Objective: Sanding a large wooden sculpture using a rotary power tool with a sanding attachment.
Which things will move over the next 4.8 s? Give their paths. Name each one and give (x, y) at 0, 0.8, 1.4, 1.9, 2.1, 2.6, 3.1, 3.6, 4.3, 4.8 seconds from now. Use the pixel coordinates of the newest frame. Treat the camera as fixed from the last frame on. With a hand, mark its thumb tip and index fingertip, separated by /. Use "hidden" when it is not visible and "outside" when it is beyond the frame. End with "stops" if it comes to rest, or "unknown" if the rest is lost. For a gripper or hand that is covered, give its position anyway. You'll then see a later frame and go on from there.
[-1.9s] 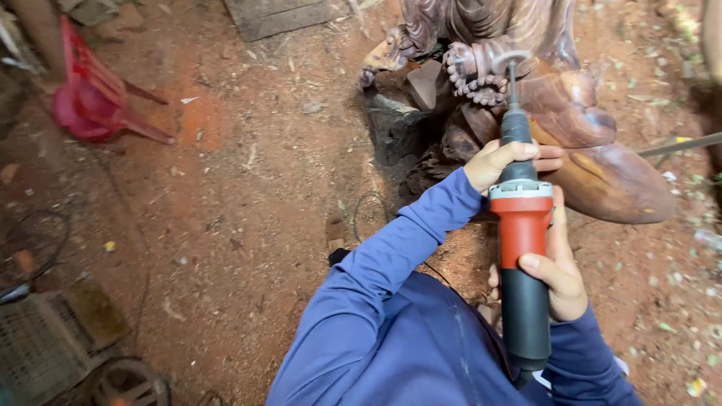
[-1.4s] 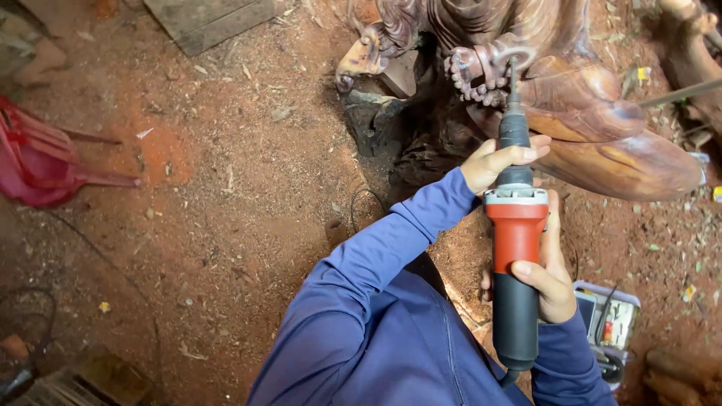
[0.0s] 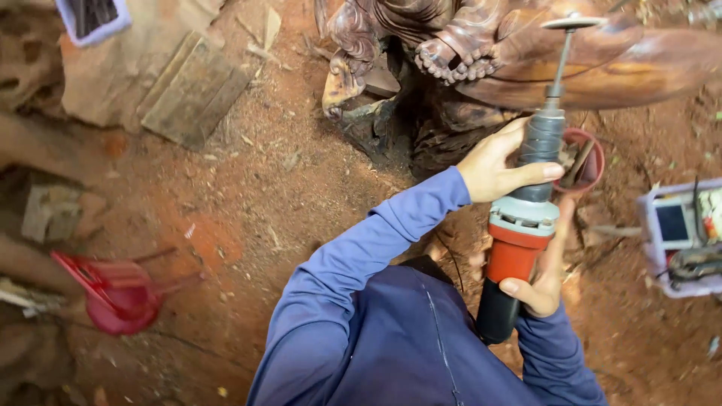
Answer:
red and black rotary sanding tool: (521, 232) (423, 169) (368, 96) (365, 92) (368, 90) (362, 90) (367, 95) (368, 107) (366, 107) (362, 104)
left hand: (561, 173)/(559, 131) (498, 158)/(495, 132) (436, 103)/(442, 93) (435, 105)/(449, 92) (441, 98)/(446, 90) (431, 105)/(456, 79) (440, 99)/(441, 92) (443, 98)/(443, 92) (444, 94)/(440, 90) (441, 93)/(438, 89)
right hand: (491, 280)/(554, 206) (407, 176)/(463, 165) (347, 87)/(398, 91) (335, 78)/(398, 92) (338, 81)/(402, 91) (317, 53)/(390, 76) (333, 77)/(408, 90) (352, 106)/(418, 112) (347, 106)/(419, 109) (341, 99)/(414, 102)

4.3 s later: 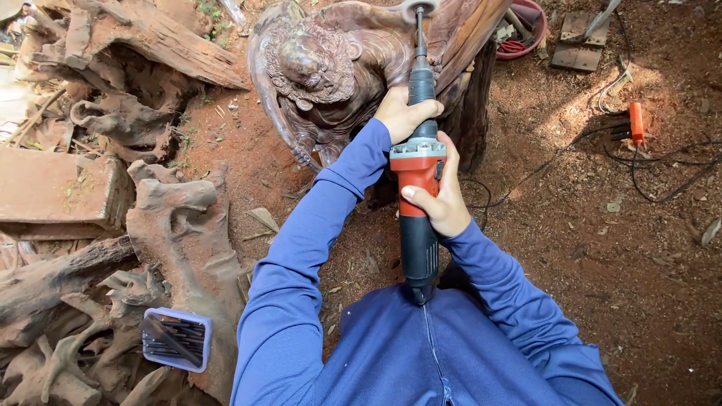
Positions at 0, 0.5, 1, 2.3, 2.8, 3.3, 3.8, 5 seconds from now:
red and black rotary sanding tool: (417, 174) (415, 176) (417, 171) (415, 175) (417, 172) (463, 154) (567, 131) (589, 43)
left hand: (442, 109)/(434, 111) (441, 111)/(433, 112) (443, 107)/(436, 108) (445, 121)/(433, 115) (443, 110)/(432, 109) (472, 78)/(455, 95) (508, 62)/(505, 50) (497, 7)/outside
right hand: (415, 187)/(446, 134) (409, 189)/(439, 135) (416, 186)/(447, 134) (407, 188)/(439, 142) (408, 186)/(440, 132) (461, 169)/(476, 110) (568, 158)/(547, 79) (605, 72)/(536, 9)

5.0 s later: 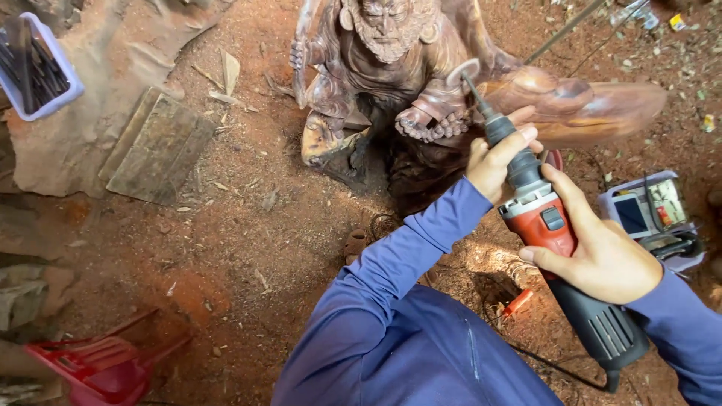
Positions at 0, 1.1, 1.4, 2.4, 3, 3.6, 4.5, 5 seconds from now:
red and black rotary sanding tool: (541, 226) (557, 199) (547, 195) (570, 197) (582, 204) (591, 170) (589, 172) (586, 176)
left hand: (530, 131)/(532, 111) (525, 104)/(535, 99) (520, 102)/(535, 97) (538, 106)/(542, 108) (542, 115)/(544, 123) (544, 77)/(546, 58) (547, 83)/(539, 56) (551, 79)/(538, 54)
right hand: (526, 254)/(545, 164) (554, 229)/(561, 144) (549, 228)/(563, 142) (557, 225)/(562, 133) (569, 231)/(574, 140) (577, 200)/(581, 107) (579, 198)/(579, 107) (578, 206)/(577, 113)

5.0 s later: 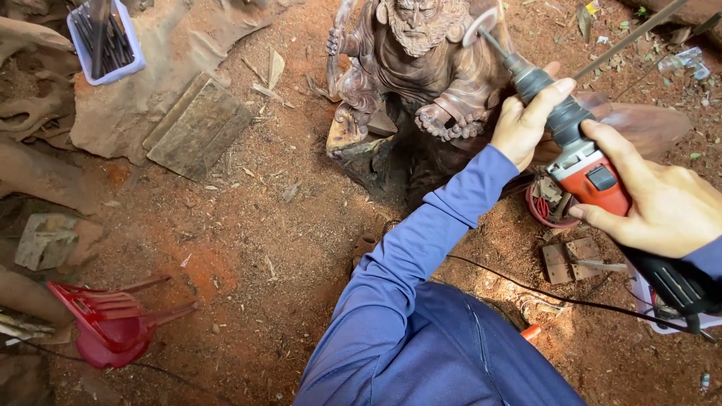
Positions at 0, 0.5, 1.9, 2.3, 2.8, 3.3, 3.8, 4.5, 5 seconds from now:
red and black rotary sanding tool: (593, 184) (588, 184) (578, 177) (456, 219) (338, 150) (336, 141) (342, 141) (342, 147) (342, 149)
left hand: (567, 84)/(562, 65) (567, 82)/(569, 72) (567, 73)/(567, 86) (536, 158)/(523, 140) (414, 102)/(396, 98) (412, 94)/(391, 91) (414, 90)/(393, 87) (414, 97)/(395, 93) (414, 100)/(395, 94)
right hand: (582, 211)/(590, 119) (575, 210)/(588, 117) (559, 207)/(582, 113) (435, 235)/(506, 195) (311, 152)/(384, 132) (307, 144)/(381, 122) (312, 148)/(387, 121) (310, 153)/(384, 124) (312, 155)/(387, 127)

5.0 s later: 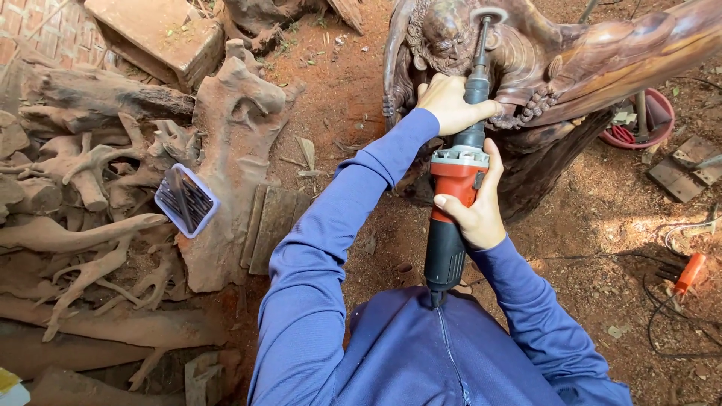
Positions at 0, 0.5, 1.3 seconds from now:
left hand: (503, 107)/(474, 112) (498, 99)/(470, 111) (502, 91)/(476, 106)
right hand: (439, 197)/(489, 142) (438, 192)/(489, 136) (445, 191)/(494, 128)

